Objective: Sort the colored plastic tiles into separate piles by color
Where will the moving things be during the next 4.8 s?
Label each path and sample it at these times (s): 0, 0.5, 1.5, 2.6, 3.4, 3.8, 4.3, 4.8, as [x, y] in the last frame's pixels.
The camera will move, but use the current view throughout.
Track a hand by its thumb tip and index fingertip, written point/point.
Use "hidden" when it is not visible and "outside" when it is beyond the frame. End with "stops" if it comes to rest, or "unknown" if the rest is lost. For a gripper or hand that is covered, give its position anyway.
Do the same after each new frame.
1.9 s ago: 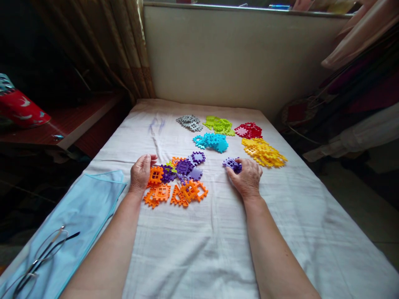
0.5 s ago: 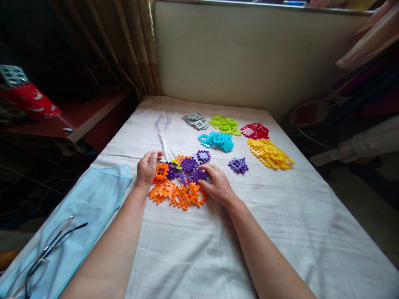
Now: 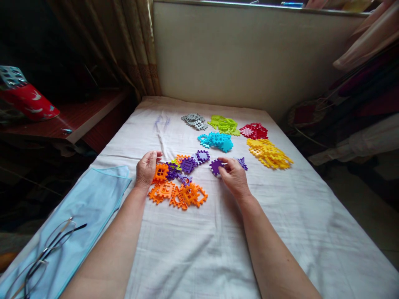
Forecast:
solid purple square tile: [218, 167] [236, 166] hidden [233, 165] hidden hidden hidden hidden
purple plastic tile: [202, 155] [202, 155] [220, 154] [238, 166] hidden hidden hidden hidden
solid purple square tile: hidden hidden [198, 158] [198, 158] [227, 157] [236, 165] stops
right hand: [221, 168]/[217, 159] [240, 164]/[237, 158] [223, 156]/[222, 154] [199, 168]/[198, 158] [226, 162]/[230, 152] [234, 169]/[236, 158] [193, 172]/[191, 162] [187, 173]/[186, 166]

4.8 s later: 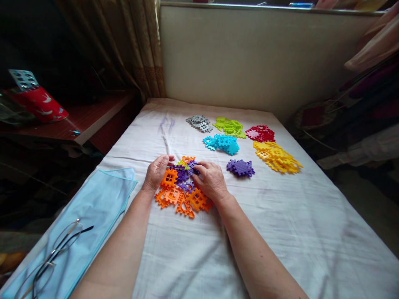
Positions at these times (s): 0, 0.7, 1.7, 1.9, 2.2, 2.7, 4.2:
purple window tile: [194, 169] [230, 170] [230, 172] [230, 172] [230, 172] hidden hidden
purple open frame tile: [182, 174] [182, 174] [183, 177] [183, 178] [180, 174] [225, 166] [221, 168]
right hand: [193, 175]/[192, 169] [235, 176]/[229, 172] [182, 185]/[182, 170] [181, 184]/[179, 174] [184, 179]/[183, 170] [229, 167]/[229, 161] [203, 169]/[200, 168]

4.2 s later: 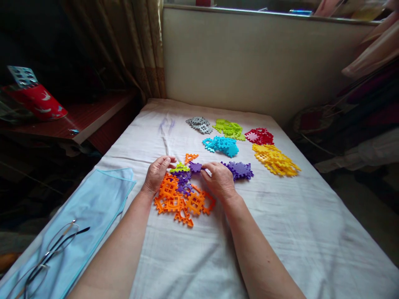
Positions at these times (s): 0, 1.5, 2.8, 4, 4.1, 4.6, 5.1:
solid purple square tile: [196, 167] [236, 168] hidden hidden hidden hidden hidden
purple lattice tile: [183, 179] [184, 180] [235, 167] stops
small purple frame tile: hidden hidden [179, 178] [178, 178] [179, 178] [257, 154] [249, 171]
right hand: [202, 170]/[200, 169] [191, 175]/[189, 172] [240, 161]/[238, 162] [178, 183]/[182, 177] [180, 183]/[184, 177] [257, 158]/[259, 158] [255, 173]/[253, 169]

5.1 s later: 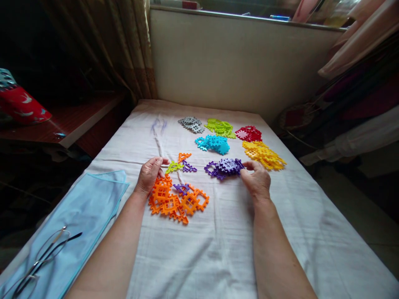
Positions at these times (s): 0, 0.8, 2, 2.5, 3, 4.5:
purple triangle tile: [188, 168] [186, 169] [232, 158] hidden hidden hidden
small purple openwork tile: [181, 189] [181, 189] [181, 189] [178, 186] [182, 175] hidden
left hand: [163, 159]/[167, 162] [163, 159]/[166, 162] [163, 159]/[166, 162] [163, 158]/[166, 161] [163, 158]/[167, 162] [152, 155]/[157, 157]
right hand: [245, 169]/[243, 165] [192, 172]/[189, 169] [217, 167]/[216, 166] [179, 189]/[182, 187] [185, 180]/[183, 176] [181, 168]/[183, 167]

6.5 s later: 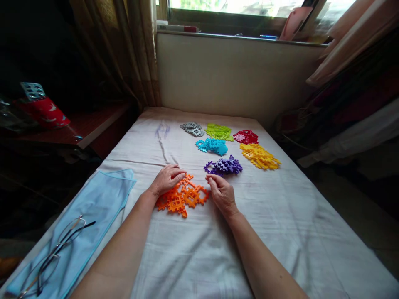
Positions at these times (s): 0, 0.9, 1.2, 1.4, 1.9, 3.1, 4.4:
bunch of purple tiles: [223, 166] [223, 166] [229, 164] [233, 162] stops
orange square frame tile: [202, 195] hidden hidden hidden hidden [200, 196] [225, 185]
left hand: [184, 175]/[187, 174] [214, 181]/[206, 164] [216, 174]/[216, 164] [222, 168]/[222, 161] [228, 174]/[223, 162] [167, 169]/[171, 168] [170, 171]/[174, 172]
right hand: [209, 179]/[202, 177] [239, 160]/[238, 158] [237, 163]/[235, 159] [242, 161]/[240, 157] [248, 161]/[243, 157] [208, 193]/[207, 194] [231, 184]/[229, 184]

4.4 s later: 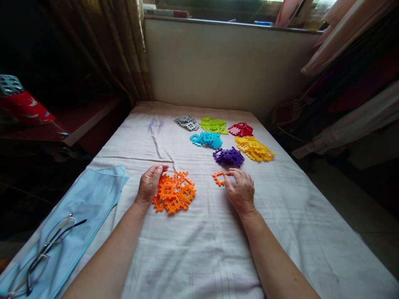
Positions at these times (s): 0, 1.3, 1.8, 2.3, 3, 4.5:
orange window tile: [186, 193] [220, 177] [218, 180] [216, 182] [216, 182] hidden
orange square tile: [174, 203] [174, 203] [174, 203] [174, 203] [175, 205] [215, 181]
right hand: [225, 178]/[224, 177] [226, 177]/[226, 179] [223, 180]/[223, 177] [191, 203]/[192, 201] [185, 210]/[186, 203] [224, 177]/[220, 176]

